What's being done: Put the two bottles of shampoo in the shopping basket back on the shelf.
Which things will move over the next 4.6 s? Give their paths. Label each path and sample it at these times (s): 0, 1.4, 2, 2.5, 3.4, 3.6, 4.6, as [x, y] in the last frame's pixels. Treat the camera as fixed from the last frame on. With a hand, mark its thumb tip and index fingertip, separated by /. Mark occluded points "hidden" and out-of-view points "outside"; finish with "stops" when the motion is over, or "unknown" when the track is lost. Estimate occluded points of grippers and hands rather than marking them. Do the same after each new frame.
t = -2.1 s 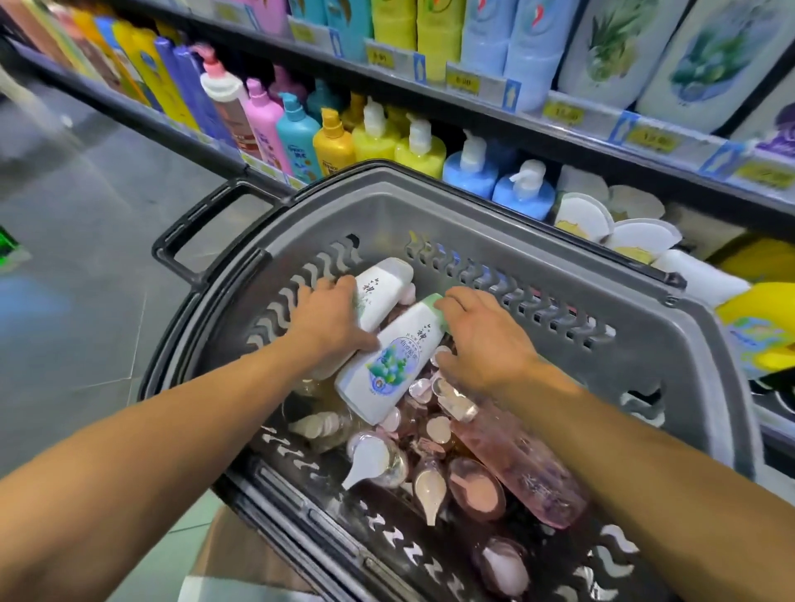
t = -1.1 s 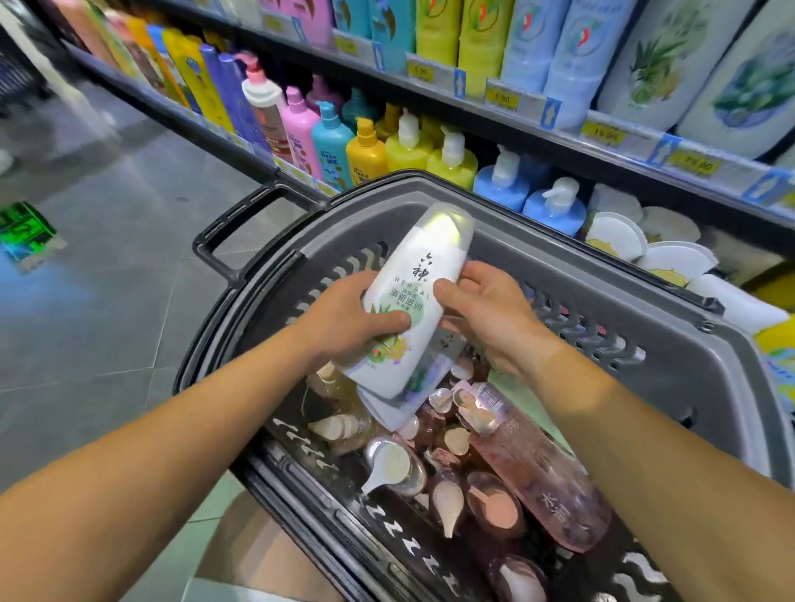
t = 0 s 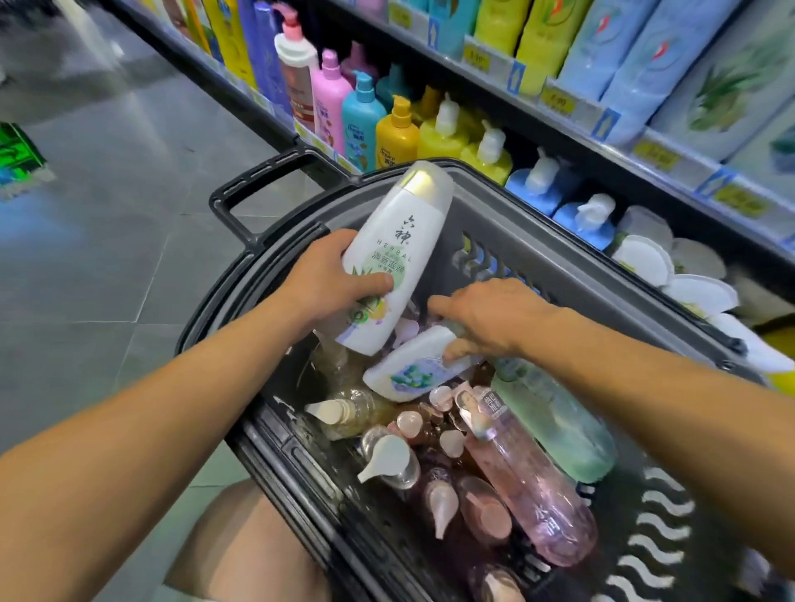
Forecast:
white shampoo bottle with gold cap: [393, 257] [542, 217] [728, 148] [701, 127] [687, 128] [692, 116] outside
white shampoo bottle with green cap: [422, 361] outside outside outside outside stops
left hand: [392, 283]/[375, 251] [547, 266]/[535, 208] [752, 203]/[737, 138] [724, 175]/[709, 116] [712, 170]/[699, 114] [711, 160]/[696, 104] [771, 91]/outside
right hand: [442, 352]/[436, 305] [752, 304]/outside outside outside outside outside outside

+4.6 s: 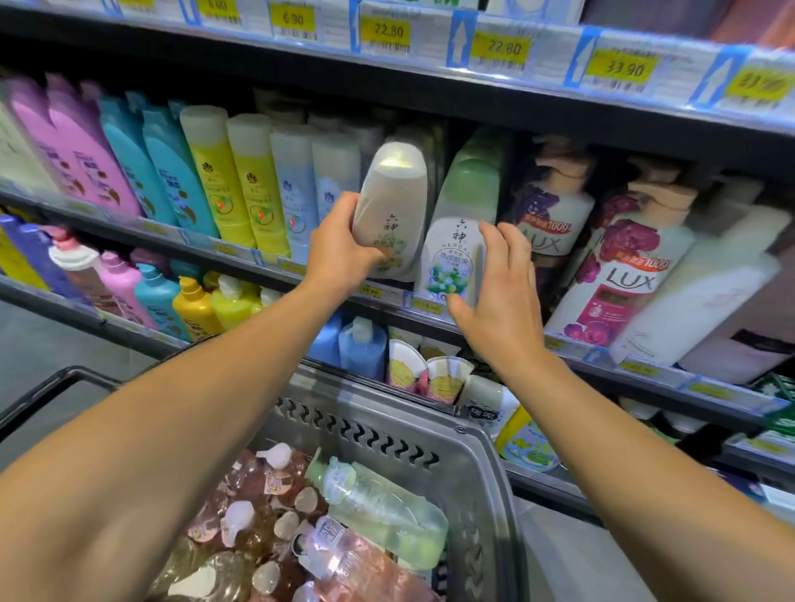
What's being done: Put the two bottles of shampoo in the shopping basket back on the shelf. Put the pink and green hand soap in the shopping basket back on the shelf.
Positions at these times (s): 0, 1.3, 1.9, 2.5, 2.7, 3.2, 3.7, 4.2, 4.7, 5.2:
white shampoo bottle with gold cap: [393, 213] [391, 217] [392, 215] [390, 239] stops
white shampoo bottle with green cap: [457, 238] [458, 238] [454, 256] stops
pink hand soap pump bottle with portrait tag: [366, 571] [366, 571] [366, 571] [366, 571] [366, 571] [366, 571] [366, 571] outside [368, 531] [269, 494]
left hand: [390, 255]/[373, 213] [398, 251]/[362, 234] [394, 252]/[365, 243] [342, 406]/[334, 355] [306, 471]/[306, 413] [272, 567]/[287, 508] [286, 541]/[308, 522] [314, 536]/[337, 530] [338, 546]/[334, 488] [275, 541]/[255, 489]
right hand: [454, 291]/[485, 223] [447, 324]/[478, 267] [445, 334]/[468, 280] [386, 452]/[396, 384] [368, 503]/[375, 430] [358, 541]/[350, 484] [355, 542]/[349, 494] outside/[337, 567] [342, 516]/[347, 486] [344, 528]/[364, 471]

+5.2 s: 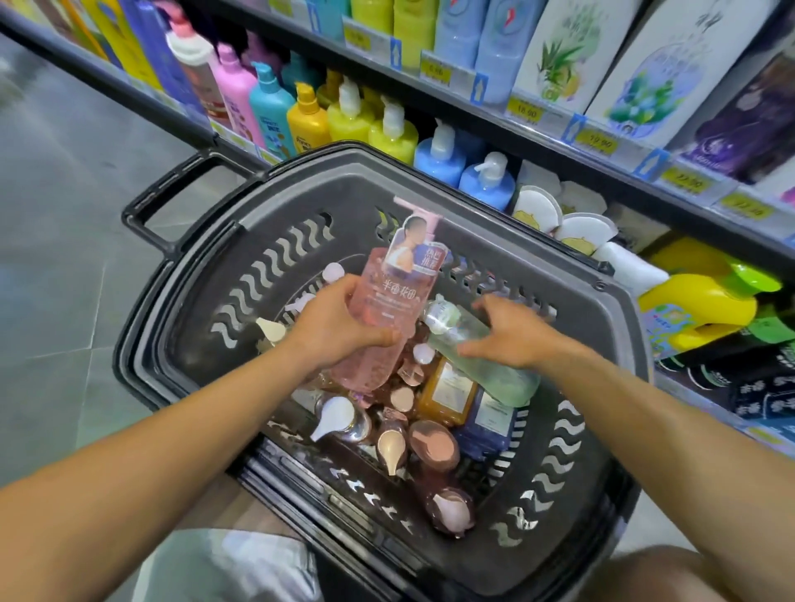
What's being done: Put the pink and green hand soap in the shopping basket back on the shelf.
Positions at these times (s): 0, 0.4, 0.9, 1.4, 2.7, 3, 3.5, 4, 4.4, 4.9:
pink hand soap pump bottle with portrait tag: [389, 304] [372, 298] [370, 285] [424, 62] hidden hidden hidden hidden hidden hidden
green hand soap pump bottle: [484, 354] [464, 357] [472, 326] outside hidden hidden hidden hidden hidden hidden
left hand: [398, 339]/[379, 295] [385, 321]/[365, 286] [385, 314]/[365, 274] unknown
right hand: [453, 350]/[472, 310] [444, 374]/[469, 323] [441, 335]/[479, 297] outside unknown

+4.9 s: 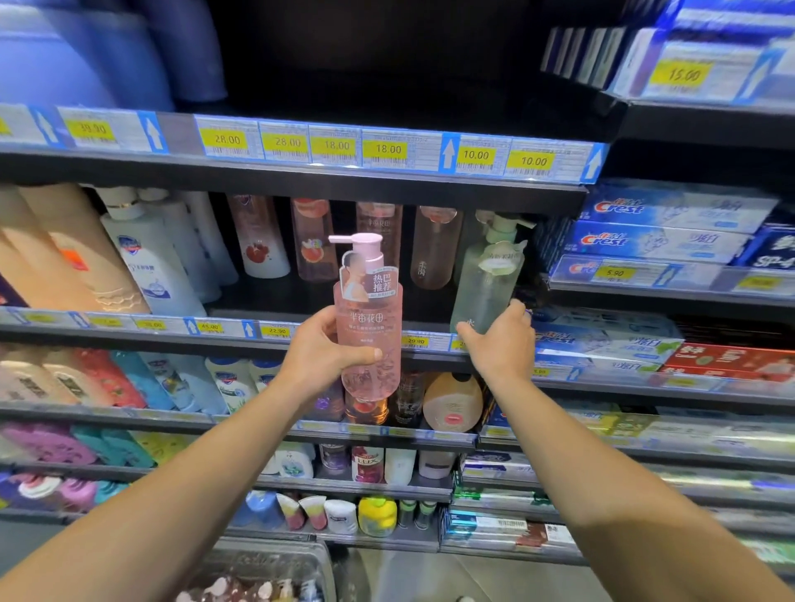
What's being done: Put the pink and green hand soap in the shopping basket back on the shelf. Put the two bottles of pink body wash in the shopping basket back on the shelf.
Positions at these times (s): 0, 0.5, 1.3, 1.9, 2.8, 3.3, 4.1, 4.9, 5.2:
pink hand soap pump bottle with portrait tag: [369, 325] [363, 319] [430, 271] [432, 276] [433, 286] stops
left hand: [384, 357]/[371, 317] [376, 352]/[364, 310] [435, 309]/[419, 270] [437, 311]/[425, 301] [395, 417]/[381, 370] outside outside outside outside
right hand: [461, 321]/[511, 306] [467, 303]/[500, 301] [460, 350]/[464, 329] [462, 350]/[466, 327] [442, 447]/[450, 393] outside outside outside outside

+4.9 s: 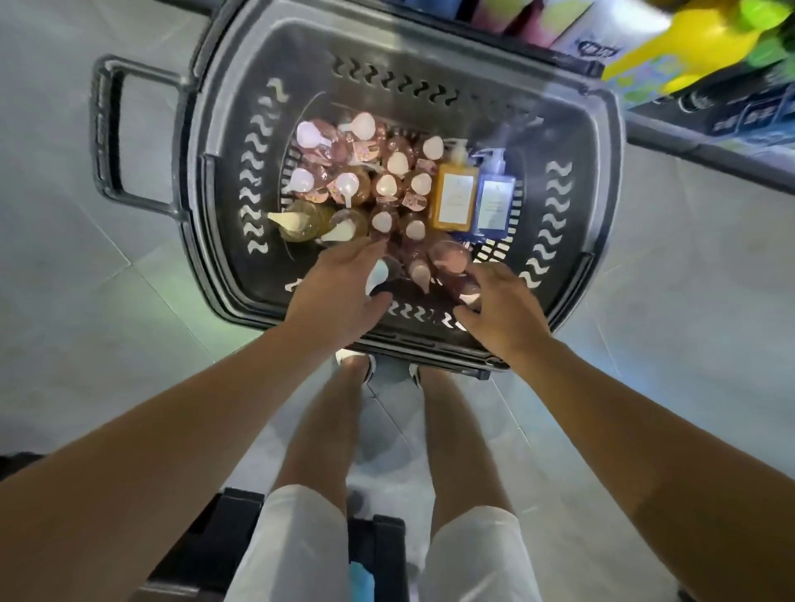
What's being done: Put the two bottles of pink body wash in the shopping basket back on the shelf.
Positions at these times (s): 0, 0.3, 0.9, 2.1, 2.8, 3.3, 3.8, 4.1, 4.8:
pale pink body wash bottle with peach pump: [448, 258] [448, 258] [479, 254] [408, 238] [409, 238] hidden hidden hidden hidden
pink LUX body wash pump bottle: [465, 290] [465, 290] [465, 290] [458, 262] [461, 269] outside hidden hidden hidden
left hand: [388, 291]/[378, 238] [399, 262]/[396, 220] [467, 293]/[465, 219] [432, 246]/[419, 207] [431, 248]/[412, 203] unknown
right hand: [456, 307]/[469, 266] [446, 283]/[441, 252] [505, 248]/[505, 225] [472, 270]/[469, 257] [481, 273]/[483, 251] outside unknown

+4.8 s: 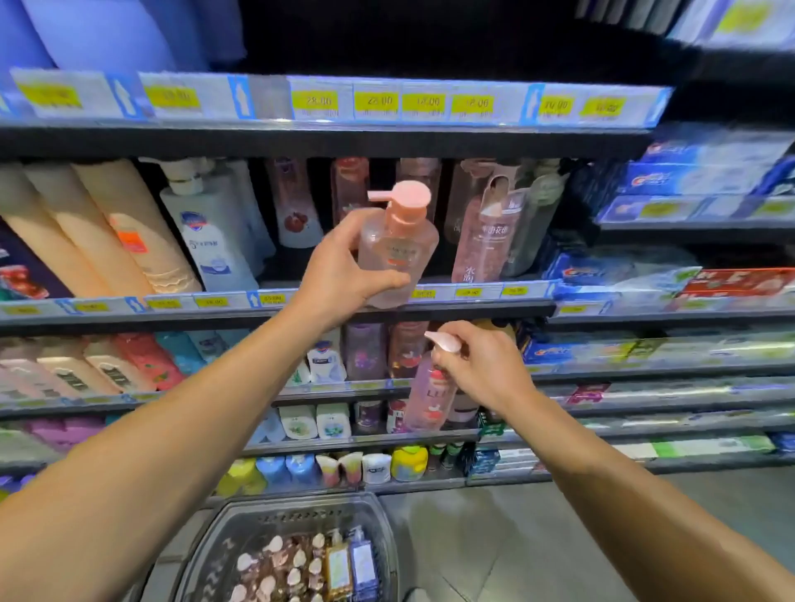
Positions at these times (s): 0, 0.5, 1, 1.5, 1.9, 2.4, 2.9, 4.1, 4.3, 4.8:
pale pink body wash bottle with peach pump: [395, 251] [439, 219] stops
pink LUX body wash pump bottle: [434, 386] [451, 365] [442, 359] [440, 364] [437, 353] [397, 307] [371, 229] [383, 223] stops
left hand: [408, 276]/[396, 216] [434, 239]/[407, 232] [433, 228]/[411, 239] [445, 226]/[420, 243] [401, 260]/[398, 239] [402, 335]/[392, 299] [366, 268]/[366, 220] [381, 246]/[366, 245] [385, 242]/[367, 220] [378, 246]/[358, 254]
right hand: [435, 352]/[437, 334] [441, 344]/[440, 328] [435, 340]/[433, 329] [435, 341]/[434, 328] [435, 320]/[434, 304] [391, 243]/[396, 227] [402, 314]/[404, 278] [411, 334]/[408, 281] stops

